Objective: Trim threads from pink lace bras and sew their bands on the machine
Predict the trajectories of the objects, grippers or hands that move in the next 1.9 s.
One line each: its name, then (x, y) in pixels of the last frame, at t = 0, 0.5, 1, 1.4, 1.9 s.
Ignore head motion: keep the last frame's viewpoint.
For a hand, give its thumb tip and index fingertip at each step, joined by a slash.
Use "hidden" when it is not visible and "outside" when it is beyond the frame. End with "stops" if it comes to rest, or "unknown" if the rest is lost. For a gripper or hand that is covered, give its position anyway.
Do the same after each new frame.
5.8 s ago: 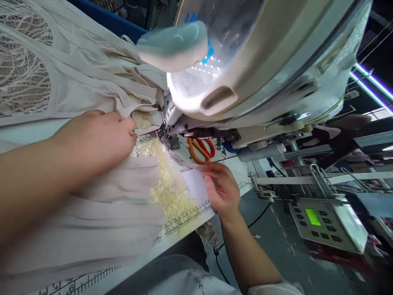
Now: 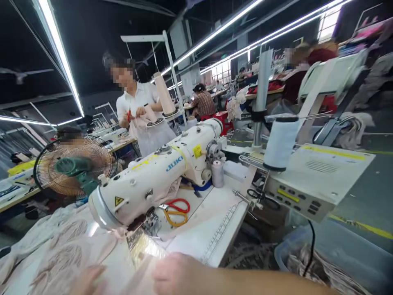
pale pink lace bra: (120, 279) outside outside (76, 289) (88, 266)
right hand: outside/(165, 288) outside/(159, 286) outside/(160, 288) outside (166, 290)/(170, 284)

